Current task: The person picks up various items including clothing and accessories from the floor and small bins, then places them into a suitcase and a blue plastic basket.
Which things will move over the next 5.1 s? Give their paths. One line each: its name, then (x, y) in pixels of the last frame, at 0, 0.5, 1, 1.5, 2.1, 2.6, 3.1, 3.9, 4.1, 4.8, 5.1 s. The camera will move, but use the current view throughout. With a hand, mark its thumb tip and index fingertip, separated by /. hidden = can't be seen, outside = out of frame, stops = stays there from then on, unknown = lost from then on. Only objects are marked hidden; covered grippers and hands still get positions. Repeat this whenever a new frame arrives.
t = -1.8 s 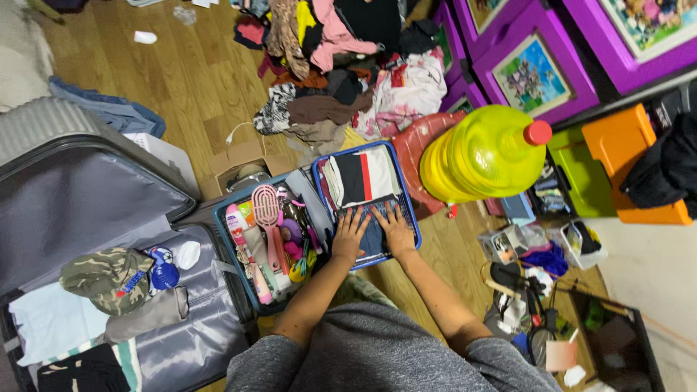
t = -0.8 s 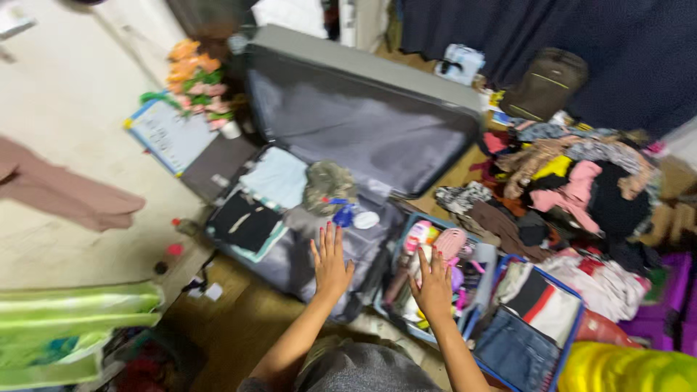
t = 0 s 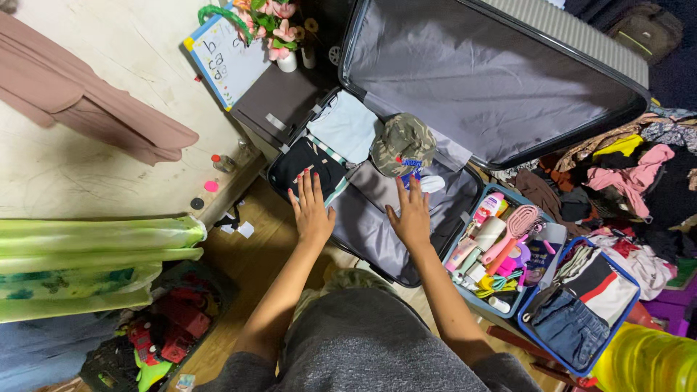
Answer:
light blue folded garment: (345, 126) (345, 126) (345, 126) (361, 107) (360, 108) (358, 107) (348, 91) (381, 174) (396, 199) (502, 358) (531, 360)
left hand: (333, 209)/(313, 174) (343, 193)/(326, 155) (345, 151)/(350, 113) (334, 143)/(342, 114) (333, 143)/(341, 115) (343, 118)/(341, 109) (343, 73)/(362, 79) (356, 162)/(365, 162) (372, 185)/(380, 185) (481, 334)/(493, 327) (509, 336)/(519, 324)
right hand: (387, 206)/(401, 178) (372, 189)/(382, 159) (359, 139)/(381, 132) (365, 115)/(393, 124) (367, 113)/(390, 128) (365, 106)/(370, 103) (378, 82)/(379, 68) (414, 186)/(421, 164) (429, 216)/(439, 191) outside/(548, 383) outside/(579, 388)

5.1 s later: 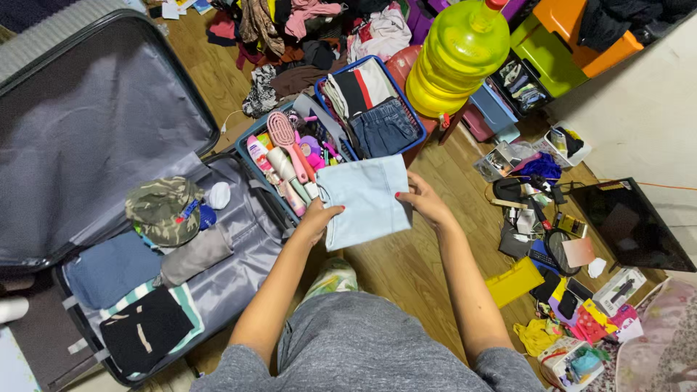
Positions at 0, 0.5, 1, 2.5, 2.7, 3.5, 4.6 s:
light blue folded garment: (365, 201) (371, 137) (362, 105) (344, 86) stops
left hand: (342, 210)/(340, 192) (352, 147)/(324, 114) (350, 118)/(340, 89) (345, 101)/(321, 73) (318, 117)/(286, 104) (256, 308)/(217, 334) (205, 326)/(161, 355)
right hand: (398, 197)/(397, 171) (402, 134)/(409, 112) (383, 91)/(385, 70) (376, 96)/(368, 68) (364, 91)/(356, 60) (280, 224)/(257, 204) (217, 267)/(188, 257)

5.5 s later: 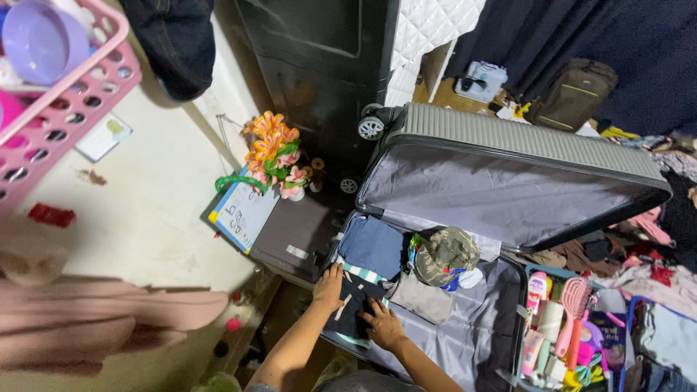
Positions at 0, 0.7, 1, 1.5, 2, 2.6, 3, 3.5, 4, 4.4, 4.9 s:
black folded garment with beige stripe: (351, 305) (347, 287) (368, 267) (391, 267) (422, 287) outside outside outside outside outside outside
left hand: (342, 303)/(340, 264) (348, 277)/(350, 257) (358, 249)/(364, 245) (369, 257)/(374, 252) (398, 279)/(405, 263) outside/(564, 374) outside outside outside outside outside
right hand: (369, 334)/(358, 313) (362, 303)/(377, 276) (392, 272)/(386, 259) (421, 261)/(418, 247) (455, 298)/(455, 269) outside outside outside outside outside outside

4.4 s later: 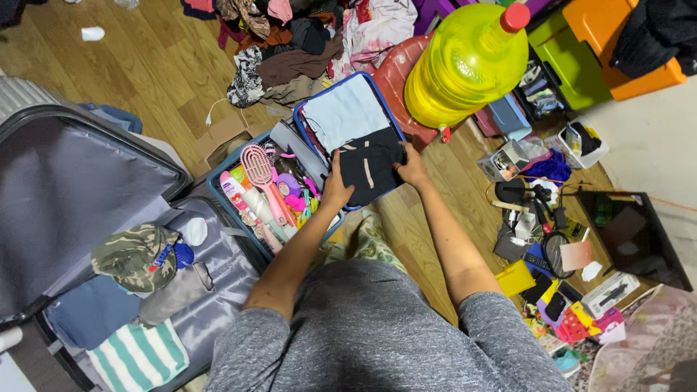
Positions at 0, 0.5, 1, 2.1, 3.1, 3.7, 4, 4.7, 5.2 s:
black folded garment with beige stripe: (369, 167) (360, 170) (361, 168) (363, 139) stops
slate blue folded garment: (94, 311) (94, 311) (94, 311) (94, 311) (94, 311) (94, 311) (94, 311) (84, 288) (78, 283)
left hand: (353, 187)/(333, 148) (351, 194)/(355, 149) (354, 191)/(356, 148) (216, 330)/(166, 359) outside (136, 384)/outside (125, 326)/(119, 335) (67, 301)/(96, 314) (55, 291)/(75, 284)
right hand: (393, 165)/(400, 142) (385, 176)/(362, 141) (383, 175)/(364, 141) (279, 230)/(263, 203) (173, 349)/(141, 338) (137, 346)/(106, 334) (131, 330)/(101, 319) (114, 316)/(90, 301) (111, 311)/(94, 292)

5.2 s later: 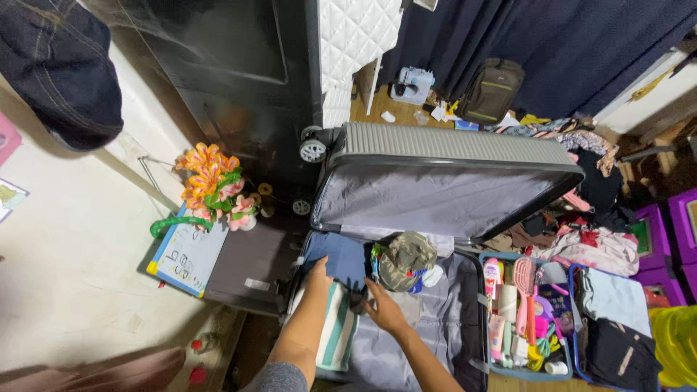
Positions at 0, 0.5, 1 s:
slate blue folded garment: (335, 257) (353, 257) (372, 277)
left hand: (327, 250)/(327, 254) (343, 256)/(340, 239) (345, 273)/(349, 256)
right hand: (365, 305)/(366, 280) (387, 268)/(390, 251) (393, 278)/(392, 251)

